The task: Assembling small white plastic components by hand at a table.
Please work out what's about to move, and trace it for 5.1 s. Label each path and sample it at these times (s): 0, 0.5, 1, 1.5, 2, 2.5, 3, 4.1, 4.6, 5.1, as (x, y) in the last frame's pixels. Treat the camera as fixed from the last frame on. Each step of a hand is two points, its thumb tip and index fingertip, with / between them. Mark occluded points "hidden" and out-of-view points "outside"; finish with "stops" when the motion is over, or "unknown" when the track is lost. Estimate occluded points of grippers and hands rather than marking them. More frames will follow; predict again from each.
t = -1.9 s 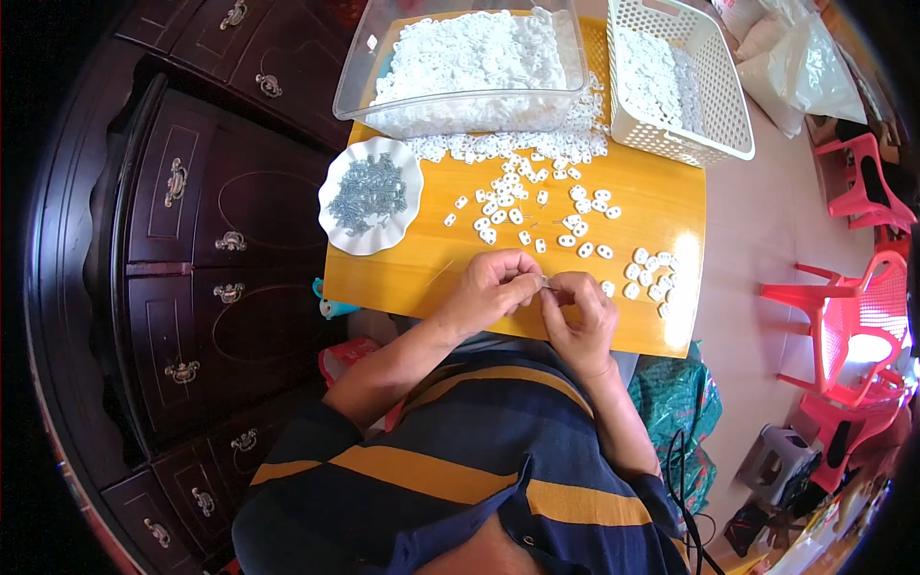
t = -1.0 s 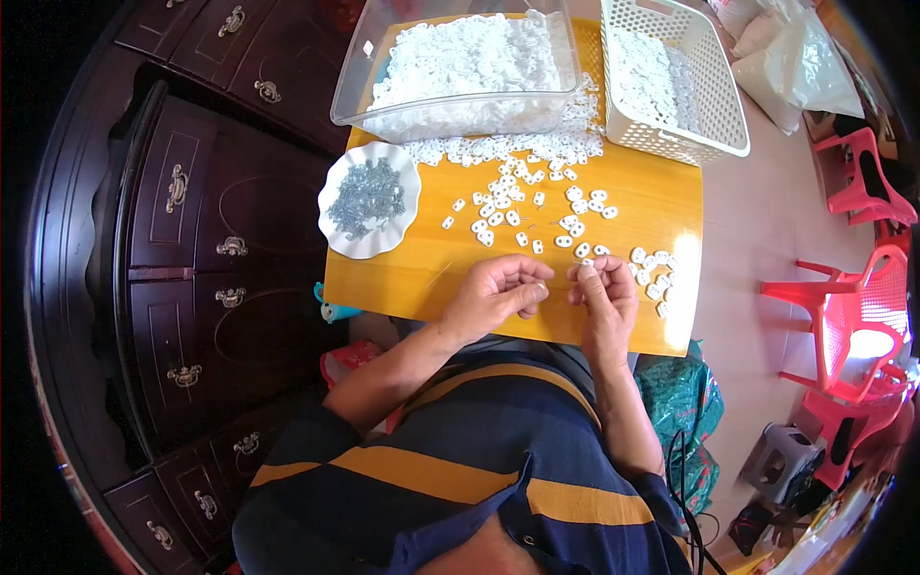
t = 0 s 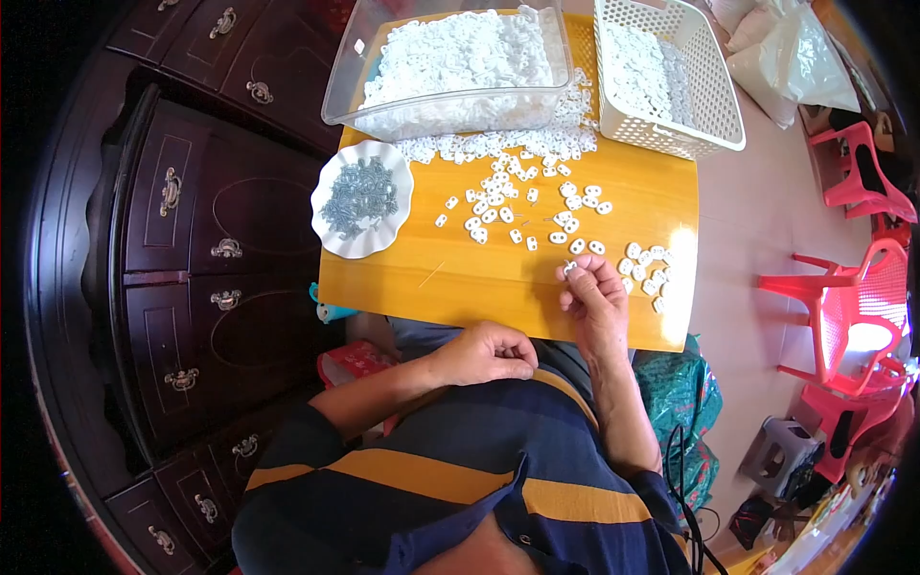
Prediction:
small white plastic base piece: (571, 267) (570, 268) (567, 274) (548, 288) (556, 283) (552, 286) (542, 291) stops
white two-hole plastic cap: hidden (529, 389) (524, 326) (521, 281) (519, 278) (517, 275) (520, 280) (533, 289) stops
left hand: (531, 374)/(532, 371) (528, 388)/(530, 383) (521, 337)/(536, 323) (521, 292)/(528, 273) (514, 287)/(520, 273) (517, 283)/(521, 275) (519, 292)/(529, 272) (530, 297)/(543, 278) (542, 299)/(551, 265) (540, 300)/(546, 273)
right hand: (575, 269)/(576, 262) (576, 269)/(577, 264) (574, 276)/(574, 270) (557, 289)/(556, 281) (564, 284)/(564, 277) (560, 288)/(560, 281) (546, 291)/(547, 285) (540, 292)/(537, 287) (547, 286)/(538, 285) (550, 285)/(535, 292)

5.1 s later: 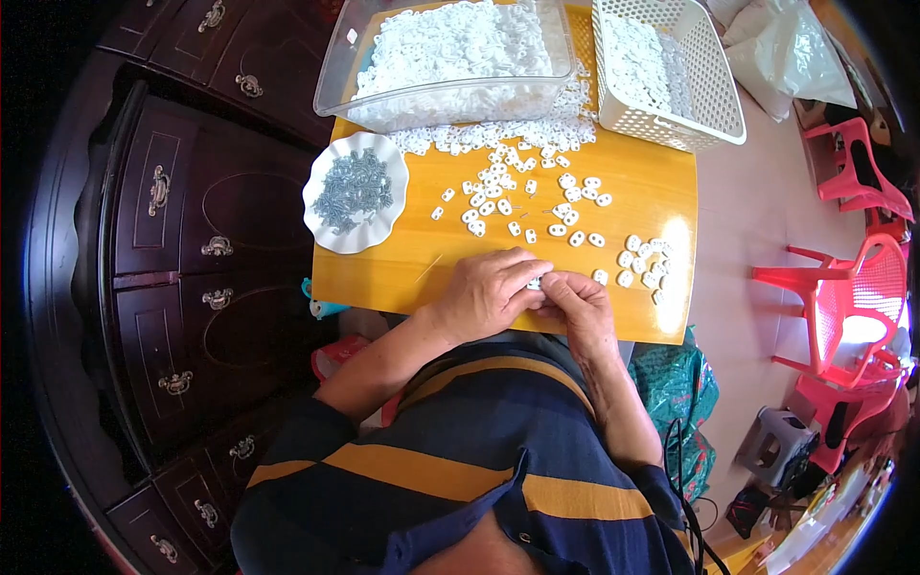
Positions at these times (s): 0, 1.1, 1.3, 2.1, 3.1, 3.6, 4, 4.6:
small white plastic base piece: (536, 285) (604, 285) (621, 280) hidden (621, 286) stops
white two-hole plastic cap: (535, 283) (604, 284) (621, 280) hidden (622, 282) stops
small white plastic base piece: (558, 230) (558, 230) (558, 230) (558, 230) hidden hidden (550, 352) (553, 337)
left hand: (540, 293)/(546, 267) (514, 229)/(511, 225) (522, 218)/(516, 217) (513, 222)/(506, 222) (481, 305)/(479, 300) (528, 340)/(529, 339) (549, 338)/(553, 338) (545, 336)/(545, 338)
right hand: (549, 278)/(534, 285) (614, 282)/(614, 293) (632, 277)/(631, 285) (616, 268)/(620, 268) (533, 221)/(551, 217) (577, 321)/(573, 317) (559, 344)/(552, 343) (559, 332)/(556, 332)

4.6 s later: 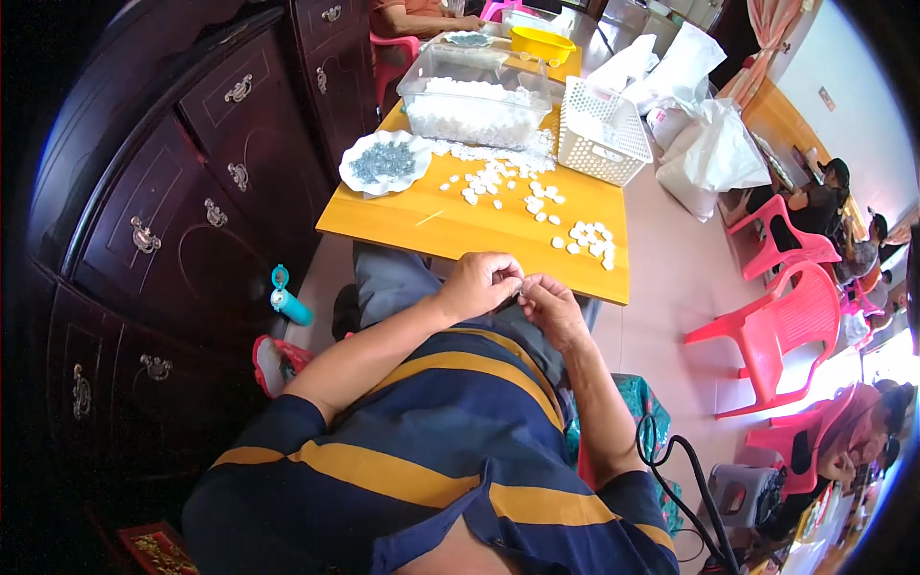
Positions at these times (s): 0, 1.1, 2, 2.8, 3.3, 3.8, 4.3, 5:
small white plastic base piece: (522, 283) (524, 277) (526, 275) (526, 275) (525, 276) (522, 279) (522, 281) (550, 267)
left hand: (517, 278)/(517, 280) (515, 271)/(512, 270) (515, 271)/(511, 270) (514, 272)/(512, 272) (513, 272)/(511, 270) (514, 273)/(511, 271) (513, 274)/(511, 273) (527, 235)/(533, 214)
right hand: (527, 283)/(523, 285) (526, 281)/(526, 272) (527, 280)/(527, 271) (525, 280)/(526, 271) (524, 281)/(525, 271) (522, 283)/(522, 277) (520, 282)/(521, 277) (549, 268)/(551, 263)

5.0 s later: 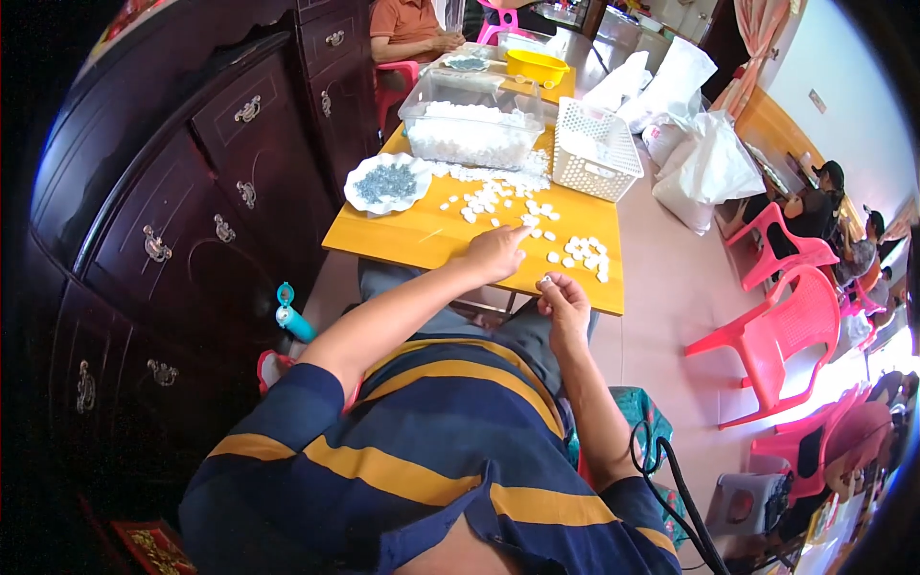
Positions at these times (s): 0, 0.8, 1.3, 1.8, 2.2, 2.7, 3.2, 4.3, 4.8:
small white plastic base piece: (546, 280) (551, 279) (548, 277) (534, 282) (533, 282) (530, 284) (530, 284) (525, 287) (517, 293)
white two-hole plastic cap: (536, 233) (517, 247) (504, 257) (504, 266) (513, 276) (515, 278) (517, 280) (519, 286) (514, 292)
left hand: (524, 251)/(529, 231) (515, 253)/(508, 252) (508, 259)/(508, 253) (508, 273)/(508, 261) (516, 281)/(521, 269) unknown
right hand: (545, 282)/(547, 277) (549, 282)/(552, 276) (547, 280)/(549, 275) (535, 286)/(535, 278) (535, 286)/(534, 278) (532, 289)/(532, 281) (533, 289)/(532, 281) (528, 287)/(522, 287) (530, 287)/(518, 290)

